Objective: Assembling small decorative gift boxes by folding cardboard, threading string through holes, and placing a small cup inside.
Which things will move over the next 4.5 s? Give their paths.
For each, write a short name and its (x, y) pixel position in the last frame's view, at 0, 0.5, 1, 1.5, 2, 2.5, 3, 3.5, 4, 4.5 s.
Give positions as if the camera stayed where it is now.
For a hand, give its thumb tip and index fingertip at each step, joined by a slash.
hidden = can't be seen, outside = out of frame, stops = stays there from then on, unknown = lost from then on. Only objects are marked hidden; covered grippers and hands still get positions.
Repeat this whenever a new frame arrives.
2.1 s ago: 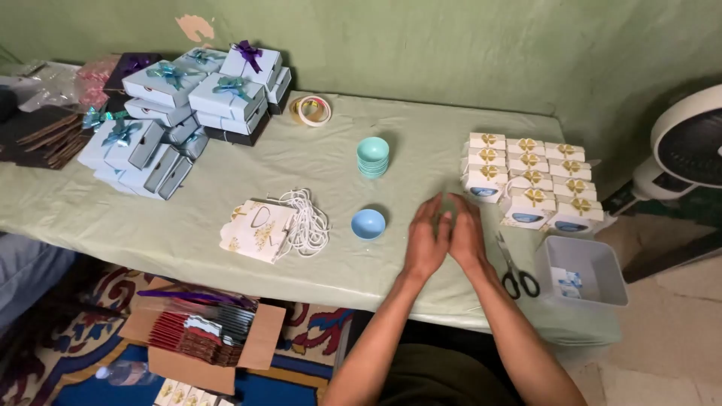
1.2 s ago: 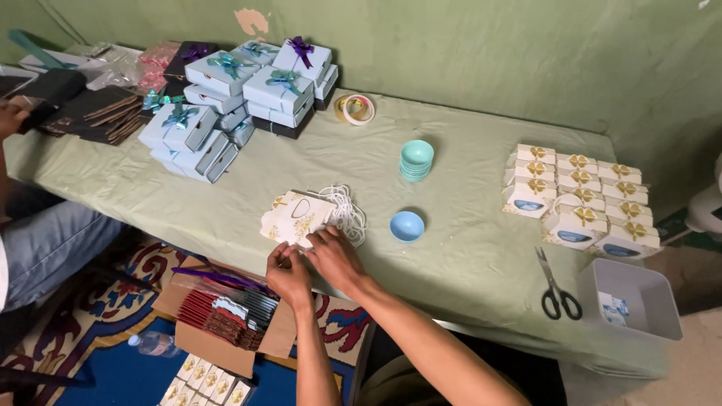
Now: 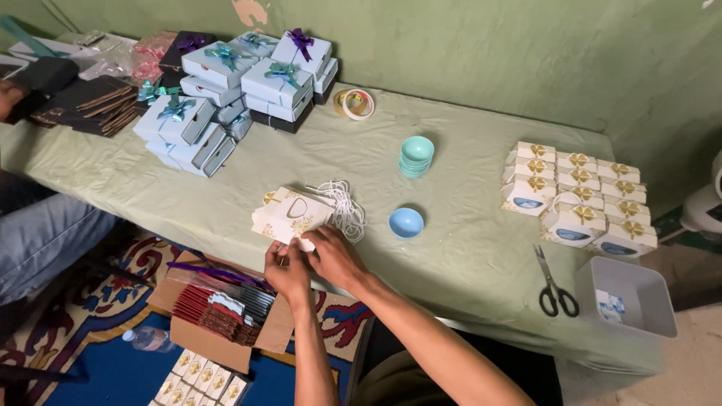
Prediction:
white cardboard gift box with gold print: (292, 215) (297, 214) (419, 219) (489, 239) (501, 239) (508, 252) (501, 257) (509, 260) (513, 263) (507, 263)
left hand: (294, 241)/(280, 241) (305, 235)/(293, 232) (389, 228)/(385, 219) (474, 246)/(483, 232) (517, 247)/(504, 228) (523, 248)/(531, 276) (490, 248)/(502, 257) (538, 260)/(506, 234) (494, 250)/(492, 236) (487, 246)/(499, 246)
right hand: (311, 255)/(303, 239) (321, 250)/(314, 234) (456, 253)/(448, 237) (520, 271)/(526, 255) (514, 266)/(528, 250) (524, 262)/(534, 256) (529, 270)/(522, 278) (535, 264)/(526, 266) (544, 266)/(560, 262) (549, 270)/(552, 254)

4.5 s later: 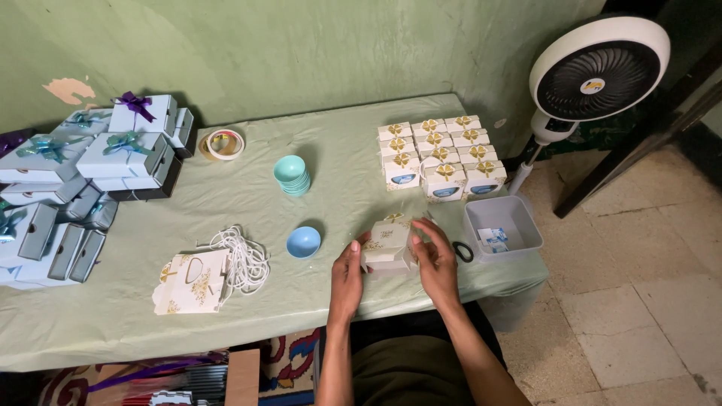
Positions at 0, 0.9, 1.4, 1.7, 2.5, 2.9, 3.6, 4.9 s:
left hand: (353, 242)/(370, 235) (381, 256)/(360, 229) (376, 244)/(356, 217) (381, 244)/(357, 211) (376, 244)/(361, 227) (366, 235)/(358, 230) (364, 233)/(371, 225) (383, 231)/(383, 225)
right hand: (415, 239)/(412, 223) (410, 235)/(413, 228) (393, 239)/(405, 206) (396, 239)/(401, 210) (400, 237)/(405, 225) (399, 235)/(402, 223) (396, 236)/(386, 220) (396, 229)/(393, 217)

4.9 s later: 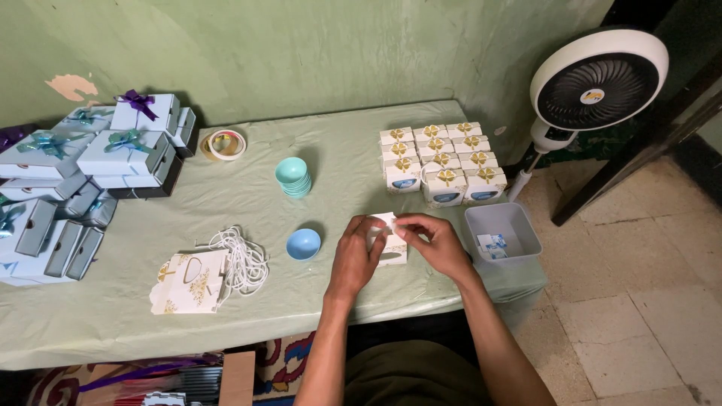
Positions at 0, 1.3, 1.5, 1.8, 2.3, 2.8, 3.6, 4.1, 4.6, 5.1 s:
left hand: (383, 233)/(383, 227) (397, 249)/(391, 238) (396, 250)/(391, 239) stops

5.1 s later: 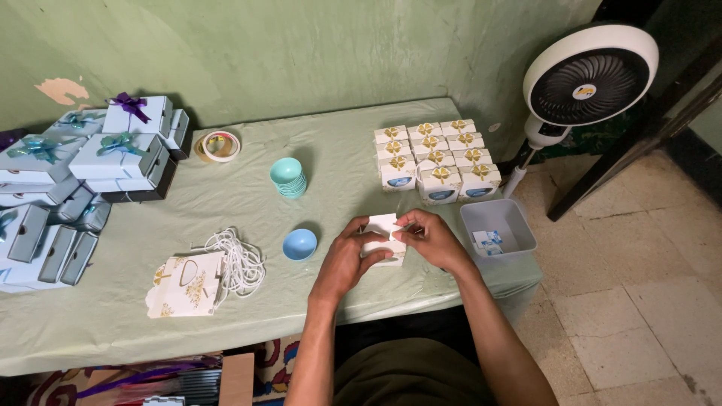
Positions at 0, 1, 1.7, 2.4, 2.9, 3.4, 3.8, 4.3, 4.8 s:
left hand: (391, 255)/(386, 242) (393, 250)/(387, 240) (393, 254)/(372, 229) (368, 237)/(370, 232) (373, 237)/(372, 225) (371, 233)/(370, 230) stops
right hand: (396, 237)/(395, 222) (393, 233)/(392, 220) (397, 232)/(398, 224) (385, 240)/(381, 232) (381, 246)/(376, 237) stops

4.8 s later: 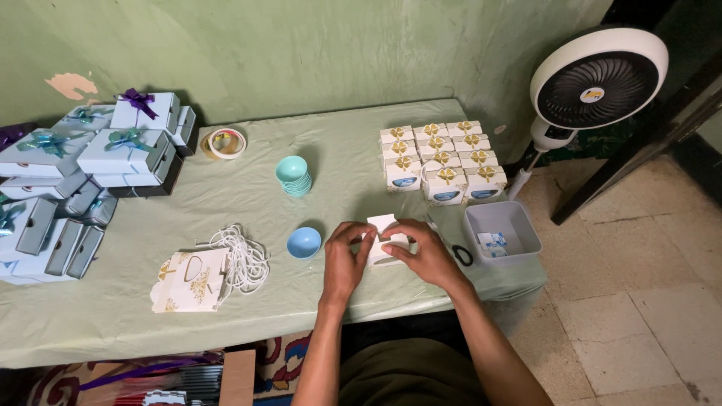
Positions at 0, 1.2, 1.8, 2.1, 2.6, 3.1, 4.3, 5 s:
left hand: (375, 232)/(375, 231) (381, 251)/(375, 233) (382, 251)/(375, 234) (381, 252)/(375, 237) (381, 245)/(370, 228) (405, 256)/(362, 227) (400, 266)/(372, 221) (397, 261)/(378, 232)
right hand: (382, 248)/(380, 236) (392, 255)/(395, 231) (393, 254)/(397, 230) (395, 233)/(391, 213) (400, 229)/(385, 222) (386, 248)/(379, 236) (389, 239)/(381, 223) (392, 236)/(387, 228)

